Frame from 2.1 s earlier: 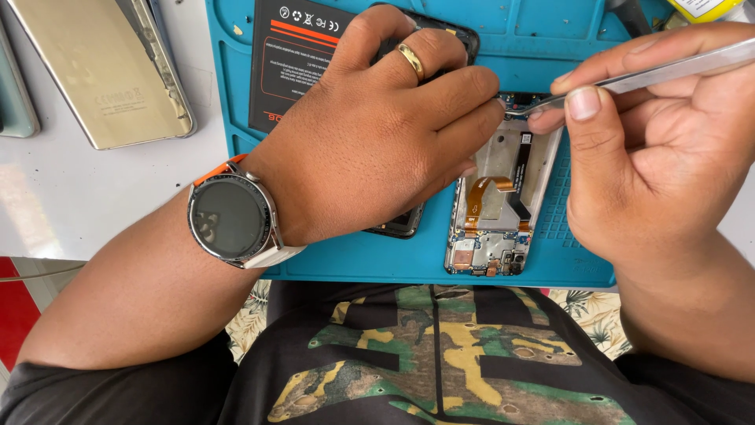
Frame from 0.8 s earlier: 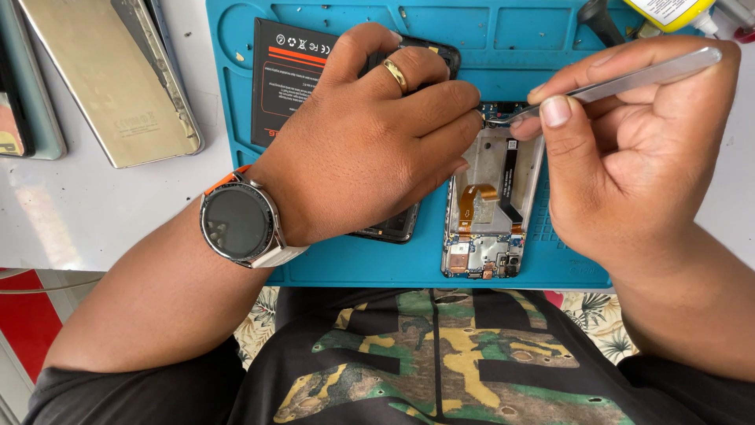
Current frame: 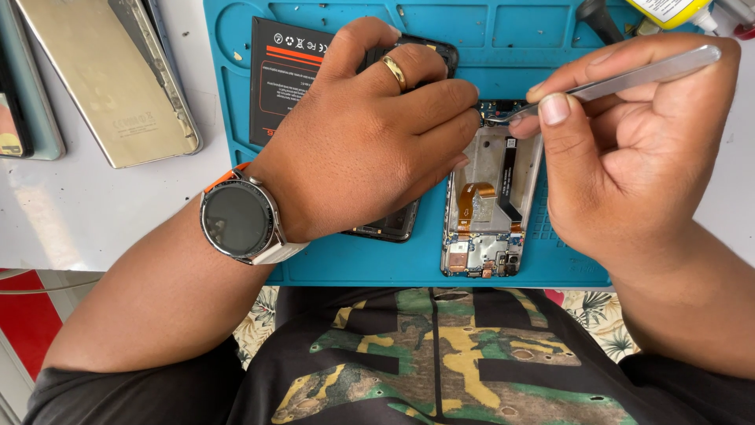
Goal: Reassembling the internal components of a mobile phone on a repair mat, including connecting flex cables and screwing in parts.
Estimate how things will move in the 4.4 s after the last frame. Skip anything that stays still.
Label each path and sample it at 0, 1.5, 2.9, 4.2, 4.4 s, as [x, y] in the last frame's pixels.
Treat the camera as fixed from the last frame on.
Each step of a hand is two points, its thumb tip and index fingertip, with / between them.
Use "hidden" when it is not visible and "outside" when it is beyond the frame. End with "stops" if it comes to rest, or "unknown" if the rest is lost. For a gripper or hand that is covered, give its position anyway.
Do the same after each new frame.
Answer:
metal tweezers: [616, 84] [608, 77] [611, 88] [648, 80] [640, 95]
left hand: [473, 121]/[456, 123] [474, 120]/[471, 115] [465, 145]/[467, 132] [366, 110]/[364, 81] [356, 95]/[346, 107]
right hand: [552, 91]/[611, 68] [550, 88]/[602, 70] [555, 92]/[605, 72] [591, 93]/[648, 62] [589, 100]/[643, 69]

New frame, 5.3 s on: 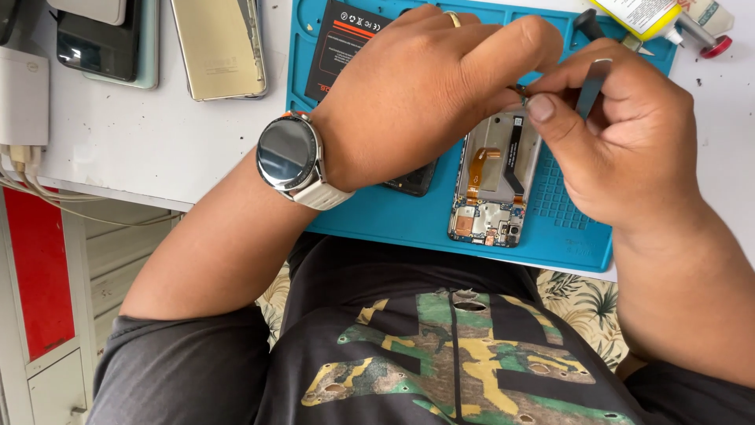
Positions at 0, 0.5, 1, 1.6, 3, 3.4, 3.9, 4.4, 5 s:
metal tweezers: [589, 92] [618, 77] [625, 88] [563, 110] [669, 75] [653, 73] [615, 75] [663, 70] [629, 96]
open phone chassis with circuit boards: [498, 171] [498, 171] [502, 164] [499, 168] outside [542, 63] [489, 102] [491, 77] [470, 109]
round fingerprint sensor with short flex cable: [520, 94] [573, 91] [581, 102] [528, 134] hidden hidden hidden [583, 68] [557, 103]
left hand: [507, 89]/[519, 57] [462, 159]/[470, 108] [465, 153]/[466, 108] [463, 156]/[453, 113] [434, 19]/outside [483, 112]/[457, 60] [481, 62]/[511, 49] [469, 29]/[503, 4] [479, 66]/[489, 62]
right hand: [534, 98]/[540, 89] [590, 87]/[606, 103] [600, 91]/[603, 116] [541, 124]/[551, 151] [680, 42]/[665, 52] [632, 46]/[628, 61] [572, 89]/[569, 97] [609, 62]/[611, 69] [553, 97]/[581, 62]

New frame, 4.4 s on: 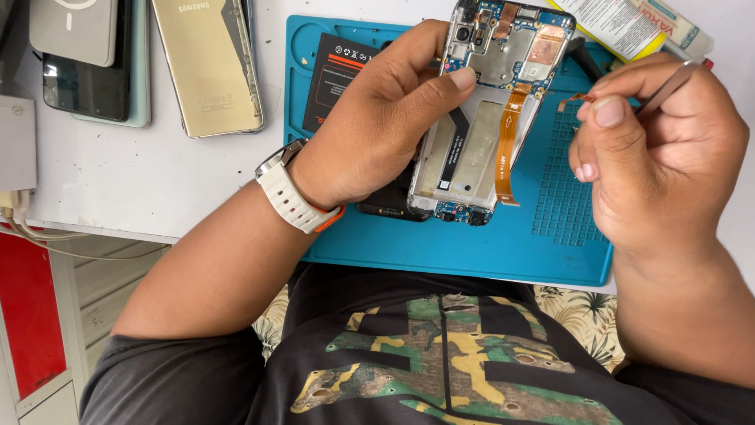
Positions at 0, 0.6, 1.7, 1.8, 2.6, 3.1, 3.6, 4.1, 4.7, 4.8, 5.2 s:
metal tweezers: [652, 104] [621, 127] [588, 131] [582, 134] [595, 108] [584, 121] [585, 129] [584, 138] [583, 140] [584, 140] [607, 117]
open phone chassis with circuit boards: [490, 116] [468, 143] [475, 142] [475, 143] [480, 140] [480, 132] [487, 125] [494, 122] [499, 125] stops
round fingerprint sensor with short flex cable: [576, 100] [552, 132] [501, 125] [502, 129] [500, 127] [512, 116] [515, 113] [526, 116] stops
left hand: [467, 73]/[498, 47] [477, 105]/[485, 98] [483, 108]/[494, 89] [489, 119]/[504, 75] [502, 140]/[519, 107] [502, 127]/[509, 119] [500, 121]/[515, 105] [499, 128]/[514, 108] [498, 130]/[514, 107] [499, 131]/[515, 106] [504, 136]/[516, 112]
right hand: [601, 97]/[602, 100] [548, 128]/[573, 94] [538, 120]/[540, 115] [536, 119]/[536, 114] [549, 114]/[543, 116] [544, 119]/[540, 107] [532, 128]/[560, 108] [538, 123]/[561, 118] [538, 120]/[563, 117] [539, 121]/[565, 116] [562, 119]/[578, 106]

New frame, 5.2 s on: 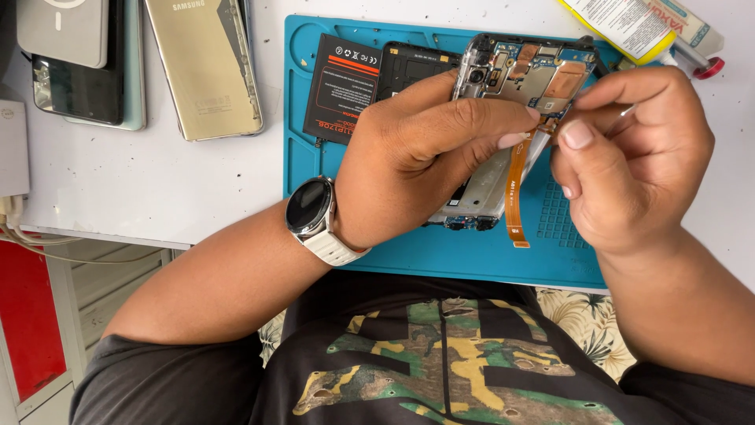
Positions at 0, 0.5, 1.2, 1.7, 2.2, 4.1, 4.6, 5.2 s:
metal tweezers: [618, 122] [616, 118] [588, 120] [602, 121] [587, 115] [508, 222] [497, 178] [655, 85]
open phone chassis with circuit boards: [510, 132] [506, 137] [499, 149] [502, 147] [503, 147] hidden hidden [437, 77]
left hand: [513, 142]/[526, 118] [508, 139]/[527, 126] [513, 148]/[525, 142] stops
right hand: [571, 123]/[588, 109] [560, 113]/[562, 117] [552, 121]/[561, 134] [563, 124]/[568, 143] [554, 125]/[571, 139] [512, 214]/[515, 216] [510, 171]/[505, 158] [618, 85]/[623, 98]

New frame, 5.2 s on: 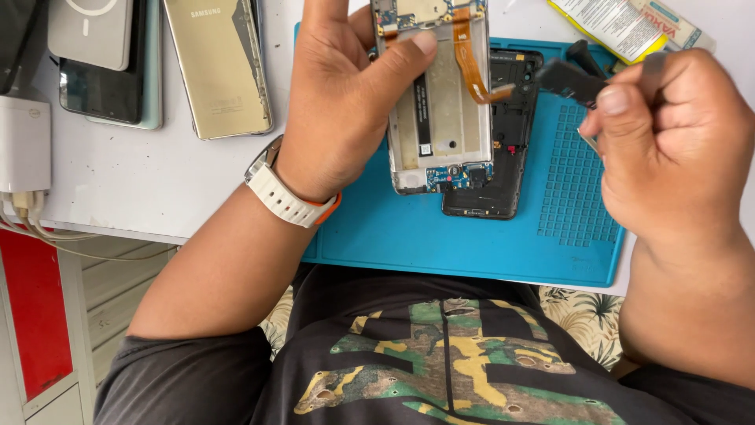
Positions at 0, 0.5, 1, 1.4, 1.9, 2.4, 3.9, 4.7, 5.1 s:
metal tweezers: [646, 85] [720, 96] [650, 107] [600, 106] [581, 140] [564, 188] hidden hidden [571, 178]
open phone chassis with circuit boards: [436, 77] [454, 60] [431, 33] [438, 35] [453, 45] [511, 92] [551, 64] [560, 60] [566, 64]
small black plastic cover strip: [576, 84] [625, 79] [567, 104] [531, 142] [480, 181] stops
left hand: [424, 39]/outside [421, 52]/outside [422, 52]/outside [424, 71]/outside [445, 92]/outside [470, 159]/[497, 52] [491, 175]/[518, 52] [492, 155]/[498, 16] [483, 145]/[492, 26]
right hand: [610, 85]/[616, 99] [681, 90]/[686, 80] [616, 115]/[617, 98] [570, 129]/[564, 127] [532, 137]/[539, 117] [504, 186]/[533, 132] [531, 161]/[514, 146] [543, 127]/[498, 137] [521, 130]/[497, 142]

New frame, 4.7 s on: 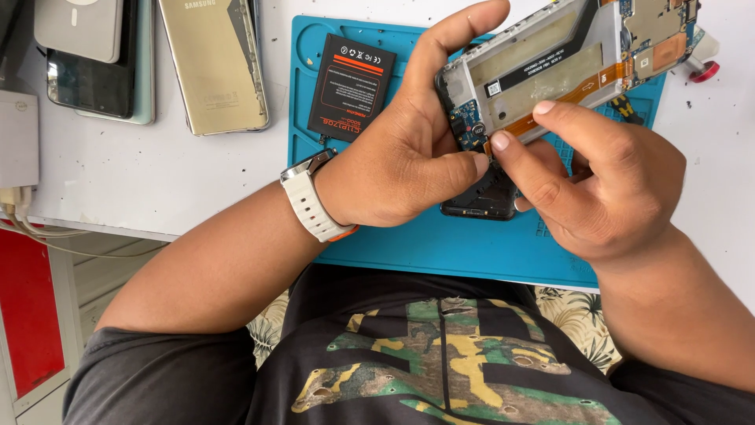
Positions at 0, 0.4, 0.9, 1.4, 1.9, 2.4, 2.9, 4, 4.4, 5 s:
metal tweezers: hidden [573, 181] [575, 183] hidden hidden hidden hidden [597, 199] [628, 195] [615, 203]
open phone chassis with circuit boards: [566, 61] [572, 66] [573, 63] [555, 57] [555, 63] [558, 59] [571, 65] [540, 31] [539, 27] [512, 22]
left hand: [494, 156]/[503, 15] [485, 146]/[497, 26] [493, 148]/[504, 33] [495, 151]/[498, 30] [495, 150]/[499, 28] [498, 157]/[504, 32] [492, 156]/[497, 25] [478, 111]/[457, 10] [463, 111]/[443, 3] [441, 101]/outside
right hand: [546, 129]/[500, 138] [524, 131]/[499, 143] [506, 148]/[535, 127] [532, 130]/[504, 140] [539, 152]/[507, 141] [527, 130]/[503, 137] [528, 133]/[503, 145] [572, 136]/[602, 115] [598, 139]/[640, 104] [584, 146]/[605, 116]

